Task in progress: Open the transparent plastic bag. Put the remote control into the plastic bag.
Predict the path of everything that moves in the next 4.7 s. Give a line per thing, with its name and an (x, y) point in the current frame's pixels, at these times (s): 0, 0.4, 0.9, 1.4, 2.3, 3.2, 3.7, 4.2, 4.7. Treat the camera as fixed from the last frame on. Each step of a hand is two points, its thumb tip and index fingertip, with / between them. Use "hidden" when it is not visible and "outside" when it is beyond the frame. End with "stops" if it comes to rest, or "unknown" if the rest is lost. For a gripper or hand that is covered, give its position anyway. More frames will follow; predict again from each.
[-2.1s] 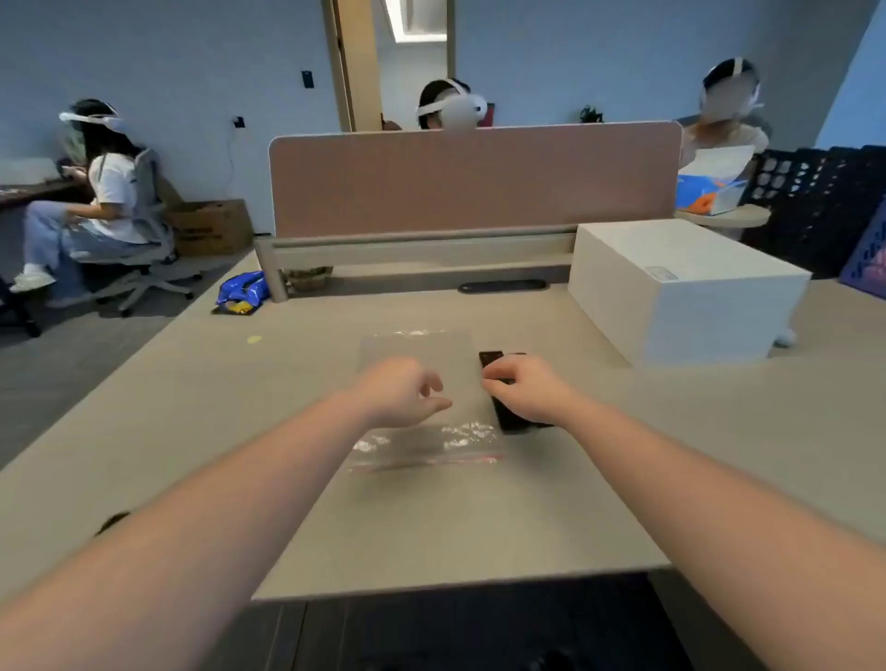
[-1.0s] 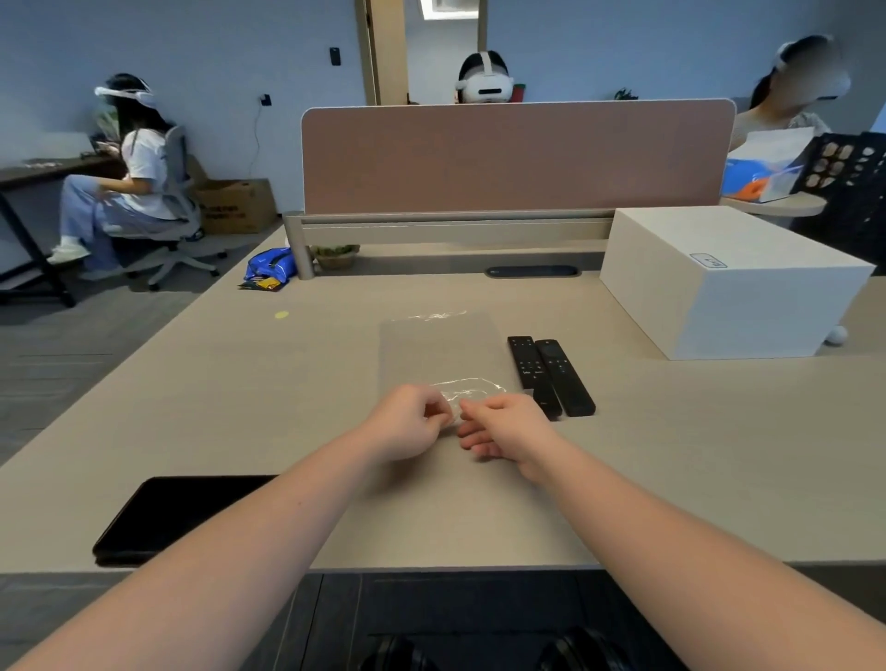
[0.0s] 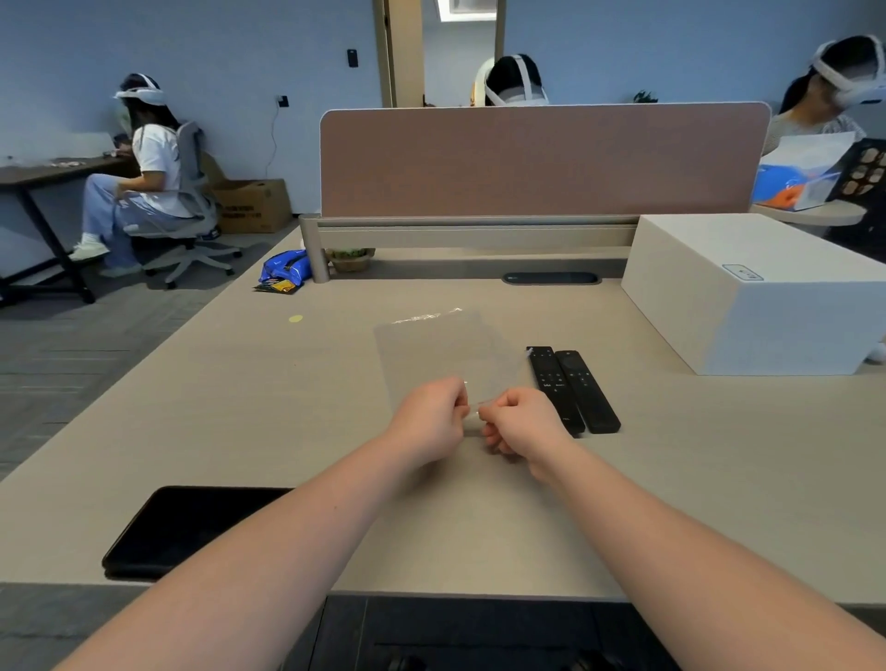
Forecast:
transparent plastic zip bag: (450, 362) (451, 371) (460, 370) (470, 387) (456, 370) (476, 385) (476, 391) (481, 390) (480, 384)
black remote control: (555, 387) (555, 387) (555, 387) (553, 378) (531, 418) (442, 365) stops
black remote control: (587, 390) (587, 390) (587, 390) (587, 390) (587, 390) (587, 390) (587, 390) (592, 390) (582, 345)
left hand: (460, 404)/(460, 409) (430, 397)/(446, 392) (418, 372)/(444, 345) (440, 388)/(455, 386) (413, 369)/(434, 337) (444, 408)/(466, 399) (439, 403)/(459, 390) (459, 391)/(480, 368) (455, 407)/(473, 355)
right hand: (486, 414)/(490, 417) (506, 429)/(504, 428) (537, 407)/(548, 425) (569, 398)/(574, 396) (575, 452)/(575, 422) (469, 417)/(467, 430) (521, 396)/(508, 382) (593, 413)/(607, 402) (594, 382)/(593, 356)

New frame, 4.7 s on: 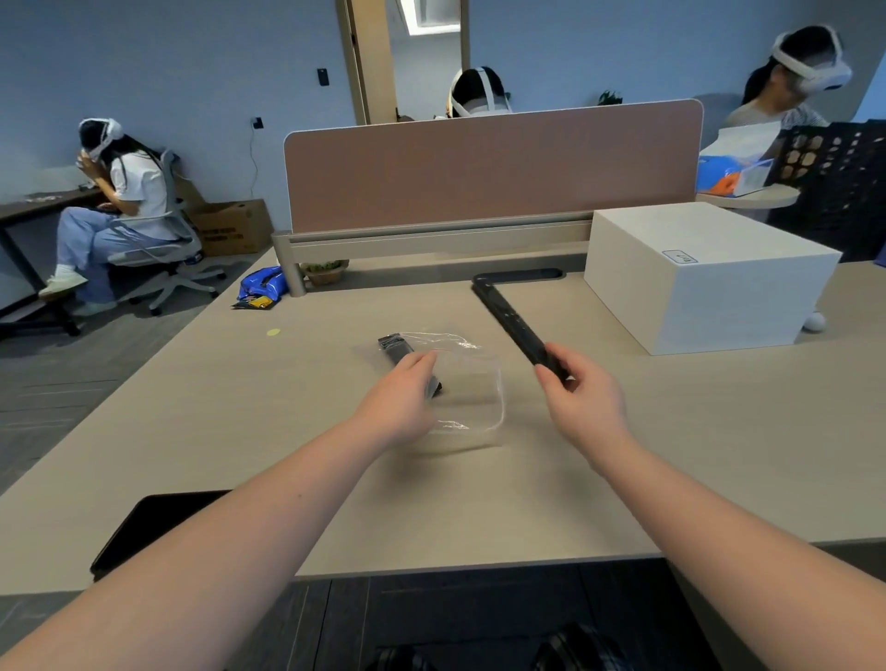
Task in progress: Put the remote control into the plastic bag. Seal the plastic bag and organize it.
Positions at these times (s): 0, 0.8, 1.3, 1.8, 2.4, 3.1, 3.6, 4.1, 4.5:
transparent plastic zip bag: (443, 378) (444, 382) (434, 381) (430, 379) (441, 383) (430, 373) (422, 373) stops
black remote control: (522, 332) (477, 398) (447, 375) (433, 360) (424, 358) stops
left hand: (419, 400)/(434, 351) (420, 409)/(446, 345) (411, 413)/(438, 353) (410, 416)/(436, 358) (411, 424)/(420, 388) (379, 424)/(379, 427) (375, 426)/(384, 428) (417, 411)/(415, 414) (427, 414)/(427, 413)
right hand: (541, 366)/(540, 342) (484, 437)/(494, 436) (467, 402)/(465, 398) (469, 394)/(460, 390) (528, 395)/(497, 380) (501, 389)/(492, 375) (470, 415)/(467, 409) (440, 409)/(449, 414) (437, 414)/(441, 419)

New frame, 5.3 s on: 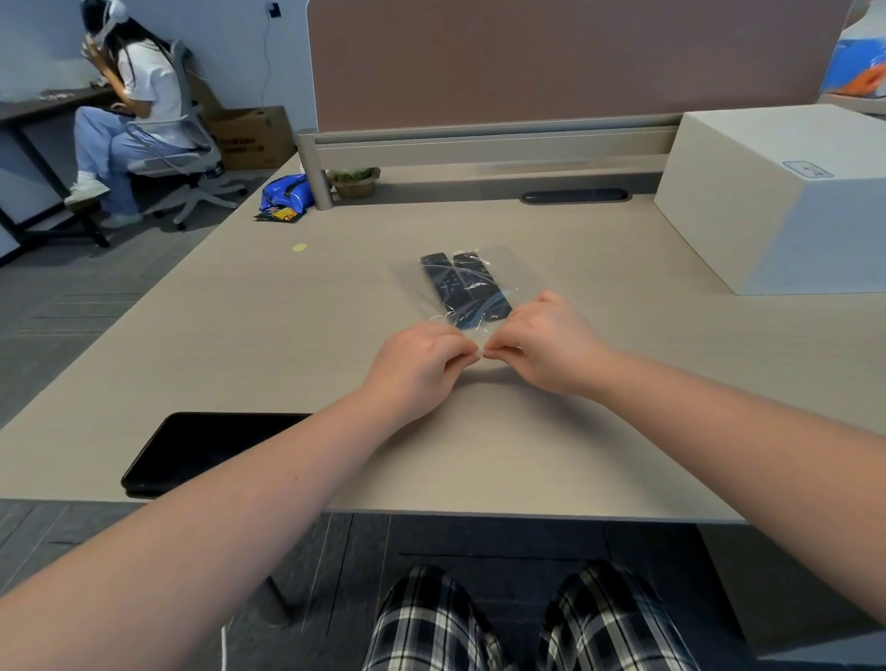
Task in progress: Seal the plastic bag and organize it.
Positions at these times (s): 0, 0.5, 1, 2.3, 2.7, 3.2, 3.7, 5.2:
transparent plastic zip bag: (473, 299) (475, 298) (473, 299) (484, 308) (494, 319) (497, 323) (570, 290) (634, 249)
black remote control: (448, 288) (448, 287) (448, 288) (451, 289) (455, 289) (454, 289) (540, 259) (617, 226)
black remote control: (482, 284) (482, 284) (481, 284) (485, 284) (488, 284) (486, 284) (567, 259) (642, 225)
left hand: (476, 349)/(470, 356) (476, 349)/(467, 358) (458, 354)/(451, 356) (458, 367)/(455, 374) (483, 393)/(468, 382) (469, 303)/(440, 285) (552, 290)/(534, 260) (584, 260)/(565, 251)
right hand: (483, 340)/(480, 344) (481, 348)/(479, 346) (486, 340)/(490, 345) (606, 349)/(576, 338) (629, 343)/(578, 317) (549, 304)/(568, 287) (651, 286)/(631, 264) (727, 278)/(713, 273)

